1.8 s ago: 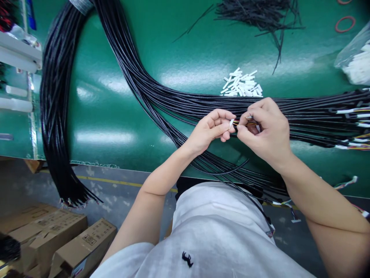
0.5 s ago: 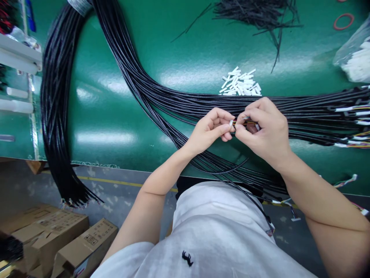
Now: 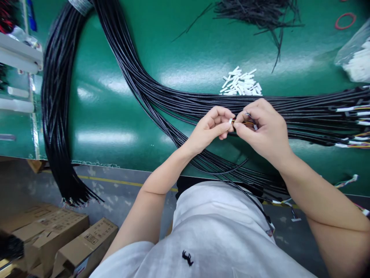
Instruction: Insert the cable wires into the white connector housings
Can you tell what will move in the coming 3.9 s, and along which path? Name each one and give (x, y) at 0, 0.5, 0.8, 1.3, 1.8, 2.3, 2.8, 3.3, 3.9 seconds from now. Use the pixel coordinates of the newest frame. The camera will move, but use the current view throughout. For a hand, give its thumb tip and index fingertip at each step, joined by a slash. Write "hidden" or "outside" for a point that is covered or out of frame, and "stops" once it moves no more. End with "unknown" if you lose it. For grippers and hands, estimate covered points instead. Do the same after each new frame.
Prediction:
white connector housing: (230, 121) (227, 119) (225, 118) (232, 118) (230, 121) (231, 123) (231, 125) (225, 118) (223, 116)
right hand: (235, 125)/(237, 126) (241, 108)/(251, 113) (237, 114)/(248, 115) (239, 124)/(241, 129) (239, 128)/(236, 130) (238, 126)/(237, 128) (236, 128)/(233, 130) (242, 107)/(250, 115) (245, 110)/(251, 115)

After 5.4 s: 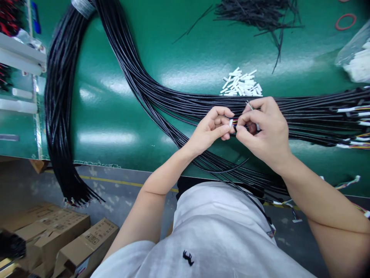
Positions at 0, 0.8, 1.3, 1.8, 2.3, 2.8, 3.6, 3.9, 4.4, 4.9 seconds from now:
left hand: (237, 127)/(230, 116) (241, 130)/(229, 123) (231, 119)/(230, 117) (231, 115)/(226, 116) (239, 128)/(231, 124) (235, 124)/(235, 117) (235, 120)/(232, 114) (234, 121)/(233, 116) (235, 121)/(233, 117) (238, 125)/(232, 120)
right hand: (238, 127)/(239, 130) (238, 126)/(237, 131) (243, 109)/(248, 115) (243, 106)/(246, 117) (231, 123)/(240, 130) (234, 119)/(242, 127) (239, 125)/(239, 128) (239, 126)/(237, 129) (241, 126)/(237, 128) (237, 126)/(236, 129)

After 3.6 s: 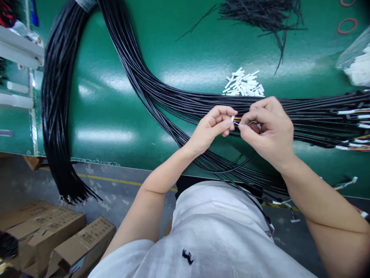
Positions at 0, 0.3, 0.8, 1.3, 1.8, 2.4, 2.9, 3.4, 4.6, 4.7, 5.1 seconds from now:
black cable with colored wires: (246, 162) (246, 161) (247, 162) (246, 162) (247, 161) (245, 162) (246, 162) (246, 162) (245, 161) (249, 160) (280, 187)
white connector housing: (232, 119) (233, 120) (233, 121) (234, 123) (231, 122) (233, 118) (234, 121) (234, 120) (235, 114) (246, 108) (363, 182)
left hand: (238, 120)/(235, 113) (237, 120)/(235, 116) (238, 120)/(236, 117) (240, 125)/(235, 120) (237, 128)/(236, 118) (236, 119)/(231, 117) (239, 121)/(235, 116) (239, 122)/(235, 116) (237, 120)/(234, 109) (237, 120)/(234, 108) (238, 143)/(242, 139)
right hand: (241, 125)/(241, 128) (241, 126)/(239, 128) (243, 125)/(239, 128) (239, 126)/(238, 128) (242, 123)/(242, 126) (241, 125)/(239, 127) (240, 126)/(241, 128) (241, 125)/(243, 128) (244, 121)/(245, 122) (256, 115)/(259, 115) (336, 177)/(334, 171)

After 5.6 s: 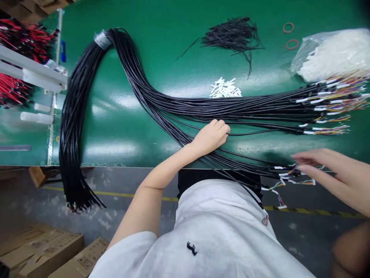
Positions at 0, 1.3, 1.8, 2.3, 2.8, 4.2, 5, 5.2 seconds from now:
black cable with colored wires: (260, 133) (226, 153) (225, 143) (225, 139) (226, 140) (227, 138) (232, 139) (233, 140)
left hand: (223, 133)/(224, 134) (222, 118)/(215, 119) (221, 109)/(215, 121) (215, 105)/(216, 114) (214, 106)/(212, 115) (208, 109)/(209, 110) (212, 109)/(210, 116) (212, 112)/(210, 115)
right hand: (287, 166)/(279, 161) (217, 139)/(223, 144) (211, 109)/(211, 112) (210, 113)/(220, 114) (213, 112)/(214, 110) (210, 106)/(213, 114) (216, 103)/(219, 107) (215, 115)/(215, 116)

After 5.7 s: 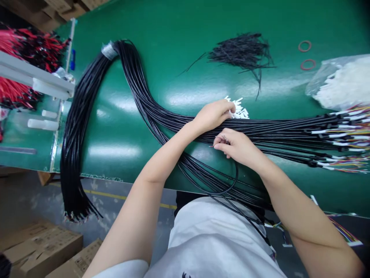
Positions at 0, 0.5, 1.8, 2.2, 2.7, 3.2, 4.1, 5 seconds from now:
black cable with colored wires: (236, 175) (237, 174) (230, 179) (231, 179) (231, 178) (235, 165) stops
white connector housing: hidden (239, 100) (215, 136) (215, 136) (216, 138) (210, 133) stops
left hand: (226, 114)/(232, 114) (232, 109)/(234, 112) (220, 138)/(217, 135) (221, 139)/(218, 135) (221, 140)/(219, 136) (214, 131)/(215, 131) (212, 132)/(213, 131) (212, 131)/(211, 133)
right hand: (215, 145)/(215, 148) (215, 144)/(216, 148) (226, 136)/(222, 141) (226, 136)/(222, 141) (226, 137)/(222, 141) (226, 127)/(222, 129) (224, 126)/(233, 127) (222, 127)/(230, 129)

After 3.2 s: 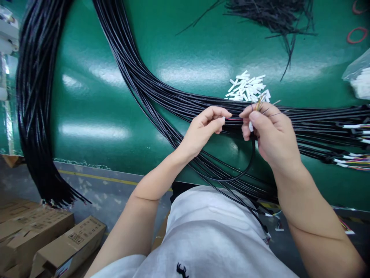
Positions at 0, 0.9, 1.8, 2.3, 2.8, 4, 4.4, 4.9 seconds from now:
black cable with colored wires: (251, 161) (252, 160) (251, 160) (250, 171) (253, 169) (247, 171) (247, 171) (249, 167)
white connector housing: (223, 120) (221, 120) (222, 120) (230, 122) (228, 120) (233, 126) (234, 128) (228, 123)
left hand: (230, 118)/(231, 117) (227, 118)/(227, 116) (228, 117)/(225, 119) (240, 124)/(230, 123) (231, 118)/(226, 119) (241, 126)/(233, 122) (244, 129)/(233, 124) (237, 123)/(231, 121)
right hand: (245, 113)/(240, 115) (243, 111)/(254, 114) (243, 113)/(251, 116) (224, 138)/(239, 136) (235, 128)/(240, 126) (243, 124)/(242, 127) (241, 125)/(241, 129) (237, 124)/(238, 125)

